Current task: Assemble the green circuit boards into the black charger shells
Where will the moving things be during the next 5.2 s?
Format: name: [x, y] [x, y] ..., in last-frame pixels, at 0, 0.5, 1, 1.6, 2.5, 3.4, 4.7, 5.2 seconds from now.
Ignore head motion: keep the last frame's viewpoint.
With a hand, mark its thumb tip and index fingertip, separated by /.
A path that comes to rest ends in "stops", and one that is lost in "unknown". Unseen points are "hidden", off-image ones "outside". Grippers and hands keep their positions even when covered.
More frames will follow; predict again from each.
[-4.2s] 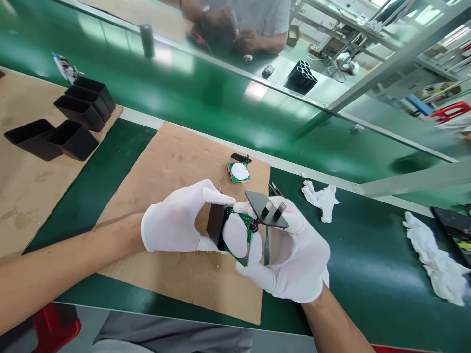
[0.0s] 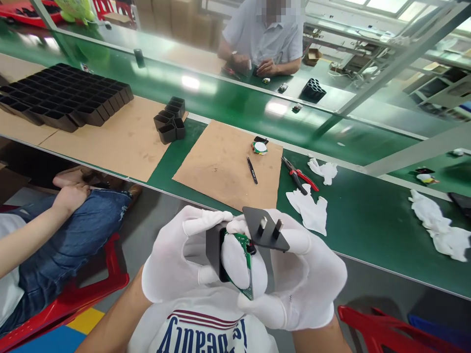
black charger shell: [216, 251] [209, 225] [223, 197] [237, 173] [228, 176] [230, 178] [246, 170] [260, 170]
green circuit board with wired plug cap: hidden [223, 220] [234, 178] [239, 170] [231, 173] [231, 177] [245, 160] [250, 156]
left hand: [231, 264]/[228, 216] [225, 238]/[219, 194] [233, 209]/[228, 173] [245, 190]/[236, 160] [220, 184]/[225, 163] [215, 189]/[227, 161] [227, 171]/[222, 155] [225, 176]/[223, 160]

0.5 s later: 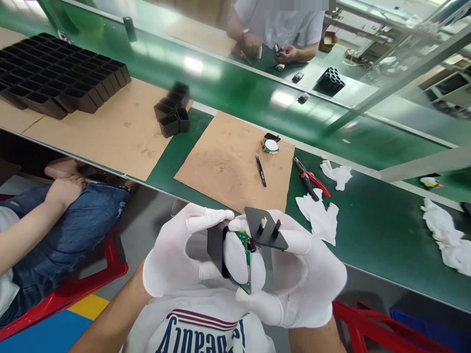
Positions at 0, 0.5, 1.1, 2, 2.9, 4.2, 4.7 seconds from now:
black charger shell: [217, 249] [232, 211] [250, 182] [235, 178] [237, 181] [256, 174] [273, 175]
green circuit board with wired plug cap: [240, 259] [251, 196] [253, 179] [239, 175] [239, 181] [255, 161] [262, 158]
left hand: [235, 263]/[231, 214] [243, 224]/[239, 181] [258, 201]/[248, 165] [226, 186]/[232, 164] [219, 191]/[234, 161] [236, 176]/[230, 156] [233, 181]/[231, 161]
right hand: [232, 287]/[256, 231] [240, 220]/[254, 179] [240, 192]/[257, 166] [236, 185]/[239, 171] [232, 186]/[245, 167] [271, 171]/[260, 163] [276, 174]/[261, 163]

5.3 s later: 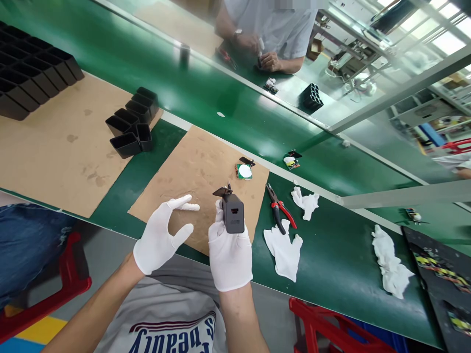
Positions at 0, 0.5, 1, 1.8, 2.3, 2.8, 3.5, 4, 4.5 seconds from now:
black charger shell: [233, 214] [200, 216] [189, 215] [195, 215] [197, 217] [196, 220] [209, 238] [210, 241] [226, 219]
green circuit board with wired plug cap: [224, 193] [212, 212] [195, 212] [201, 214] [201, 216] [200, 219] [203, 209] [199, 209] [212, 193]
right hand: [236, 209]/[229, 200] [206, 226]/[216, 212] [195, 226]/[189, 216] [196, 227]/[192, 214] [197, 228]/[193, 216] [197, 231]/[202, 213] [221, 231]/[205, 221] [214, 231]/[199, 228] [228, 203]/[233, 197]

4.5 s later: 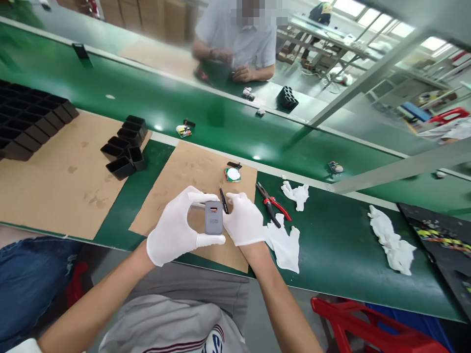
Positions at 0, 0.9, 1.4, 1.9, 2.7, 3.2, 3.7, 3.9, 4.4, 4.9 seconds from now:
black charger shell: [213, 218] [220, 196] [218, 203] [216, 206] [213, 206] [217, 194] [218, 195] [218, 195] [218, 203] [215, 205]
green circuit board with wired plug cap: [201, 198] [216, 175] [212, 181] [205, 181] [206, 181] [215, 175] [215, 175] [214, 175] [206, 179] [203, 181]
black tweezers: [224, 201] [242, 201] [239, 207] [234, 212] [229, 211] [251, 199] [242, 203] [242, 204] [237, 207] [229, 210]
left hand: [223, 235]/[217, 200] [223, 209]/[233, 183] [218, 208]/[233, 190] [212, 202]/[228, 196] [213, 202]/[225, 198] [221, 207]/[225, 184] [220, 205]/[226, 185] [219, 204]/[226, 185] [213, 200]/[227, 195] [211, 202]/[225, 196]
right hand: [220, 205]/[224, 200] [246, 197]/[236, 197] [243, 200]/[238, 210] [228, 206]/[220, 195] [222, 206]/[212, 204] [245, 194]/[235, 189] [237, 199]/[228, 196] [236, 199]/[228, 196] [231, 201]/[224, 194] [224, 201]/[220, 208]

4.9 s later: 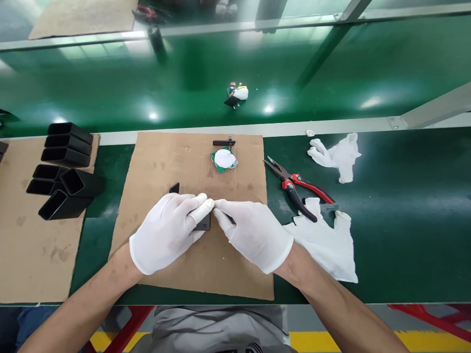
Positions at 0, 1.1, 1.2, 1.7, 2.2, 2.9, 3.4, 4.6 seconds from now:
black charger shell: [201, 220] [195, 210] [193, 211] [190, 217] [189, 193] [202, 202] [201, 200] [199, 199]
green circuit board with wired plug cap: [174, 189] [175, 182] [176, 181] [171, 182] [201, 184] [205, 202] [202, 194] [200, 192]
black tweezers: [227, 217] [242, 186] [236, 184] [239, 198] stops
left hand: [198, 214]/[213, 203] [206, 221]/[198, 190] [207, 223]/[197, 189] [201, 226]/[187, 196] [198, 200]/[186, 176] [211, 216]/[207, 191] [207, 194]/[202, 196] [207, 205]/[201, 179]
right hand: [217, 207]/[214, 217] [239, 183]/[230, 173] [235, 182]/[229, 176] [202, 212]/[195, 219] [206, 203]/[206, 198] [213, 197]/[206, 174] [200, 204]/[194, 199] [197, 205]/[188, 196]

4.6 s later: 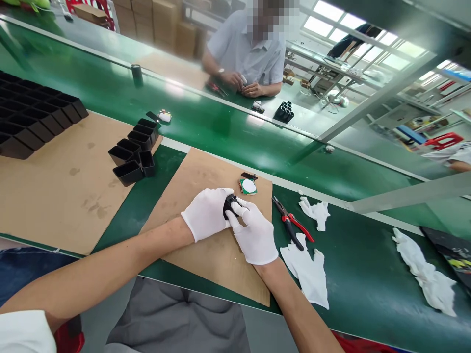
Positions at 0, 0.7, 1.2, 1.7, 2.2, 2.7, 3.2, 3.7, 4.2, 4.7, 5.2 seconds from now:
black charger shell: [230, 207] [225, 213] [230, 213] [228, 219] [230, 220] [247, 224] [241, 213] [232, 197] [231, 220] [258, 210] [258, 215]
green circuit board with wired plug cap: [232, 202] [229, 209] [230, 208] [232, 215] [235, 213] hidden hidden hidden [234, 215] [269, 203] [268, 208]
left hand: [231, 214]/[232, 194] [221, 195]/[221, 176] [227, 222]/[228, 211] [226, 203]/[228, 196] [226, 192]/[224, 200] [226, 193]/[226, 198] [242, 235]/[244, 191] [236, 209]/[231, 185] [213, 174]/[211, 168] [227, 181]/[220, 175] [224, 181]/[219, 177]
right hand: [230, 210]/[226, 201] [229, 220]/[226, 209] [231, 220]/[230, 209] [232, 227]/[229, 220] [237, 228]/[236, 219] [259, 216]/[249, 216] [254, 206]/[242, 204] [238, 197]/[242, 188] [234, 229]/[229, 217] [257, 216]/[267, 197] [256, 224]/[261, 213]

